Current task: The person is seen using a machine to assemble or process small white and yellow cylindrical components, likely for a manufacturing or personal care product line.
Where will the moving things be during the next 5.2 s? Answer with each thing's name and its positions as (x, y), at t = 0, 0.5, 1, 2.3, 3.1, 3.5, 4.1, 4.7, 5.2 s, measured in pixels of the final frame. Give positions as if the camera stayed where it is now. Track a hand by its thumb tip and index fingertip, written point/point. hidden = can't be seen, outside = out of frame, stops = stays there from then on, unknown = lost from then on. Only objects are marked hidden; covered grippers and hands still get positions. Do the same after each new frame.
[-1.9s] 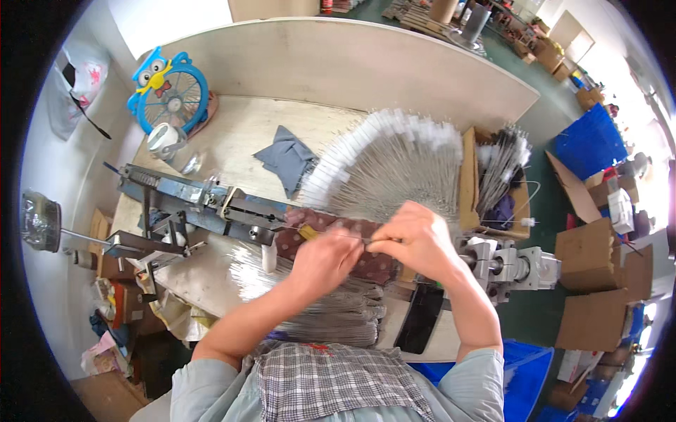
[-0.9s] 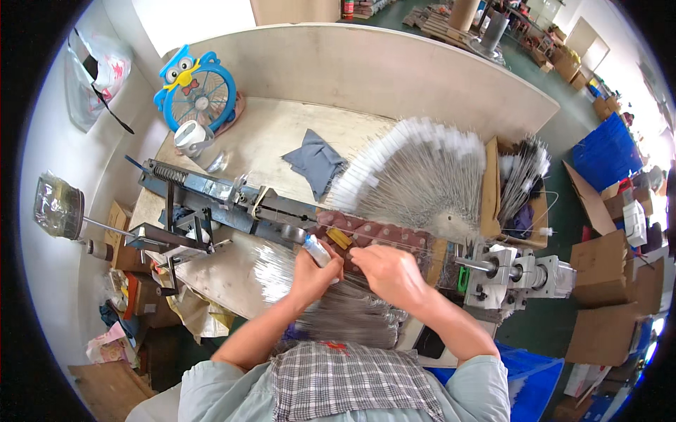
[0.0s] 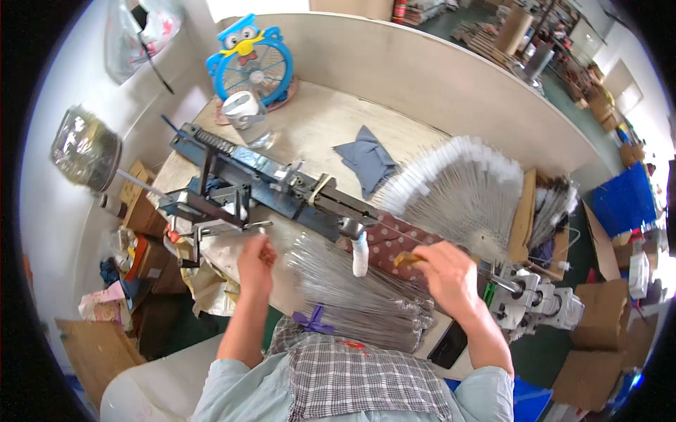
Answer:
white-wrapped clamp lever: (360, 255) (360, 255) (360, 255) (360, 255) (360, 255) (360, 255) (360, 255) (366, 260) (308, 235)
small yellow bristle holder: (408, 258) (421, 255) (395, 235) (389, 227) (390, 232) (384, 240) stops
tuft of white bristles: hidden (420, 237) (391, 228) (391, 231) (402, 237) stops
left hand: (260, 236)/(264, 238) (405, 245)/(409, 244) (377, 233)/(387, 241) (384, 235)/(385, 230) (357, 226)/(383, 228) (354, 229)/(381, 230) (175, 246)/(179, 245) (368, 261)/(371, 253) (308, 243)/(340, 267)
right hand: (416, 264)/(421, 252) (433, 257)/(433, 248) (402, 230)/(404, 226) (401, 245)/(401, 230) (410, 249)/(416, 234) (427, 252)/(429, 243) (396, 298)/(398, 295) (411, 295)/(409, 294) (439, 309)/(436, 297)

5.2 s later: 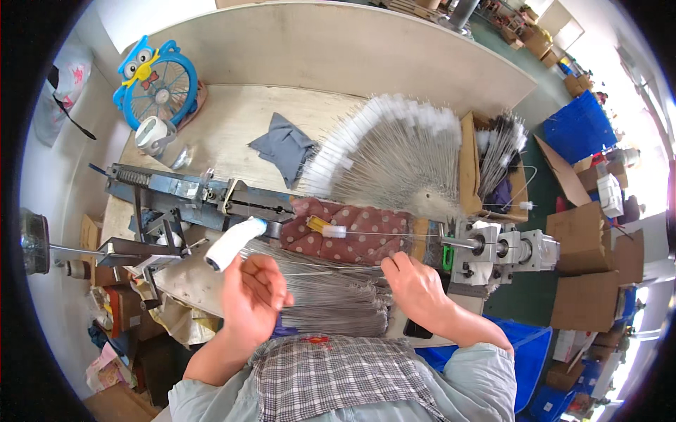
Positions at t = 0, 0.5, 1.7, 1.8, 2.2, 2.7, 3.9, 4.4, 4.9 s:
white-wrapped clamp lever: (232, 245) (232, 245) (308, 257) (307, 259) (301, 249) (296, 255) stops
small yellow bristle holder: (318, 225) (318, 225) (318, 225) (318, 225) (315, 224) (325, 241) (365, 230) (332, 218) (326, 216)
thin metal brush wire: (378, 234) (388, 223) hidden hidden hidden hidden hidden hidden hidden
thin metal brush wire: (364, 269) hidden (396, 241) (345, 236) stops
tuft of white bristles: hidden hidden hidden hidden hidden hidden (336, 216) (313, 217) (311, 217)
left hand: (236, 252)/(271, 270) (369, 232)/(371, 226) (309, 240)/(296, 255) (308, 238)/(308, 246) (310, 247)/(304, 252) (188, 249)/(197, 251) (333, 224)/(340, 226) (310, 220)/(330, 226) (298, 219)/(319, 217)
right hand: (397, 283)/(390, 272) (439, 214)/(434, 206) (308, 218)/(312, 214) (320, 221)/(319, 214) (318, 226)/(317, 213) (330, 247)/(335, 238) (378, 232)/(375, 221) (331, 214)/(333, 211) (326, 224)/(329, 206)

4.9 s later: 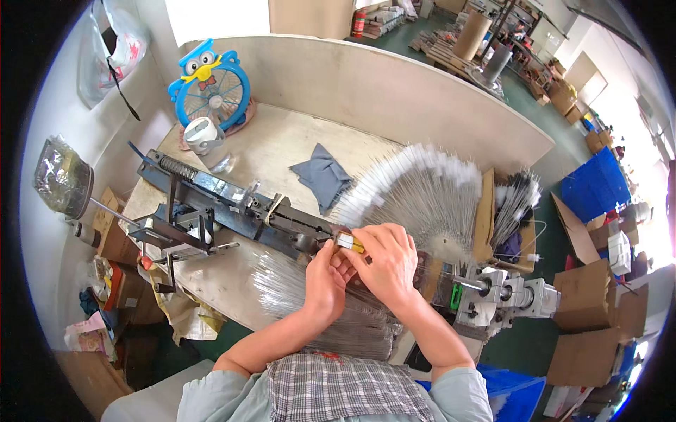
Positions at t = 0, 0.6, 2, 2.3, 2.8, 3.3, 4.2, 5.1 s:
thin metal brush wire: hidden hidden hidden hidden hidden hidden (436, 272) (410, 265)
tuft of white bristles: (344, 241) (343, 241) (357, 246) (357, 246) (357, 246) (357, 246) hidden hidden
left hand: (328, 242)/(347, 243) (338, 247)/(341, 244) (311, 243)/(343, 242) (319, 254)/(338, 250) (140, 267)/(151, 267) (271, 268)/(282, 261) (420, 290)/(422, 273) (266, 248)/(289, 267)
right hand: (353, 250)/(359, 234) (356, 252)/(354, 240) (375, 264)/(377, 258) (389, 273)/(390, 262) (381, 309)/(379, 302) (399, 310)/(394, 303) (466, 253)/(464, 247) (329, 240)/(333, 237)

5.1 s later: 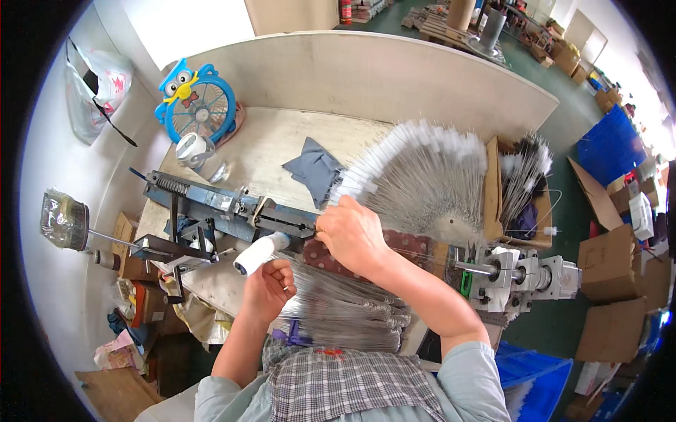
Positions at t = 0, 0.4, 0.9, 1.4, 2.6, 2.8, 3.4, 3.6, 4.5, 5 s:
white-wrapped clamp lever: (259, 253) (324, 266) (317, 270) (322, 266) (317, 263) stops
small yellow bristle holder: hidden hidden hidden hidden (363, 267) (383, 233) (384, 252) (349, 223) (338, 234) (337, 233)
thin metal brush wire: (407, 253) (406, 251) (407, 253) (408, 251) (356, 240) stops
tuft of white bristles: hidden hidden hidden hidden (224, 255) (320, 256) (340, 237) (332, 235) (325, 235) (326, 237)
left hand: (262, 249)/(286, 265) (330, 262)/(318, 275) (305, 249)/(327, 245) (326, 261)/(327, 259) (230, 256)/(234, 259) (324, 265)/(331, 271) (344, 242)/(352, 246) (339, 240)/(347, 243) (327, 238)/(336, 236) (335, 239)/(336, 232)
right hand: (320, 234)/(325, 231) (324, 235)/(331, 234) (324, 234)/(330, 233) (324, 240)/(328, 233) (377, 269)/(368, 256) (393, 239)/(392, 227) (399, 259)/(394, 247) (359, 228)/(362, 219) (343, 245)/(341, 230) (350, 246)/(345, 231)

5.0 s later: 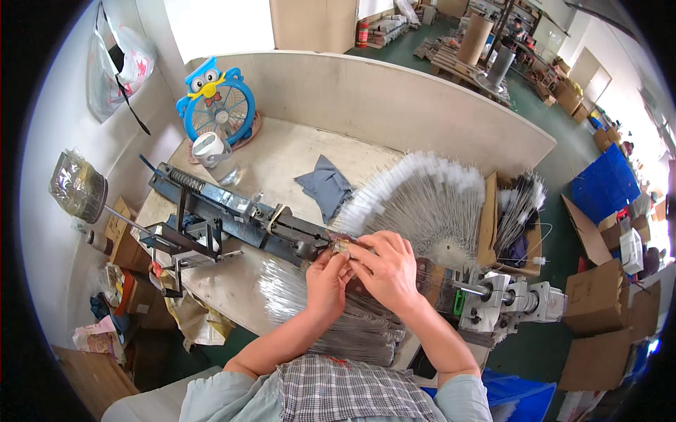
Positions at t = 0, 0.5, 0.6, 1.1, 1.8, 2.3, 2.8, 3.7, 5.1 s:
white-wrapped clamp lever: (324, 273) (324, 273) (324, 273) (324, 273) (324, 273) (324, 273) (324, 273) (301, 276) (301, 272)
left hand: (343, 253)/(343, 247) (330, 252)/(339, 252) (333, 252)/(340, 252) (340, 252)/(342, 249) (312, 249)/(342, 252) (289, 270)/(298, 264) (157, 277)/(167, 279) (297, 244)/(324, 264) (343, 302)/(346, 297)
right hand: (357, 261)/(354, 246) (345, 259)/(344, 243) (350, 258)/(350, 242) (360, 261)/(359, 250) (375, 272)/(377, 265) (386, 293)/(383, 284) (381, 308)/(381, 308) (422, 313)/(416, 299) (435, 276)/(435, 274)

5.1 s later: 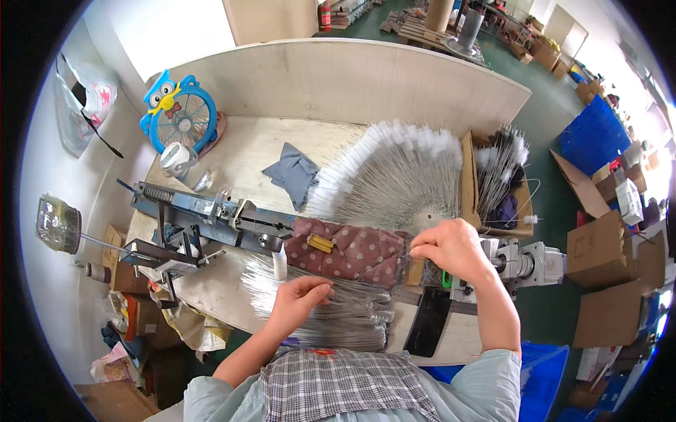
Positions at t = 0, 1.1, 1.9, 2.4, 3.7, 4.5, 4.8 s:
white-wrapped clamp lever: (280, 264) (309, 266) (298, 265) (298, 265) hidden hidden hidden
small yellow bristle holder: (321, 244) hidden (326, 261) (336, 254) (323, 237) (313, 232) (313, 229)
thin metal brush wire: (399, 256) (398, 251) (363, 239) (363, 239) hidden hidden hidden
left hand: (326, 289)/(329, 283) (315, 260)/(301, 271) (218, 259)/(228, 264) (223, 262)/(226, 264) (300, 231)/(325, 238) (315, 238)/(316, 232) (312, 238)/(314, 232)
right hand: (417, 251)/(417, 249) (311, 236)/(317, 233) (327, 266)/(335, 260) (353, 256)/(346, 245) (329, 233)/(332, 230) (334, 243)/(330, 230) (331, 243)/(326, 229)

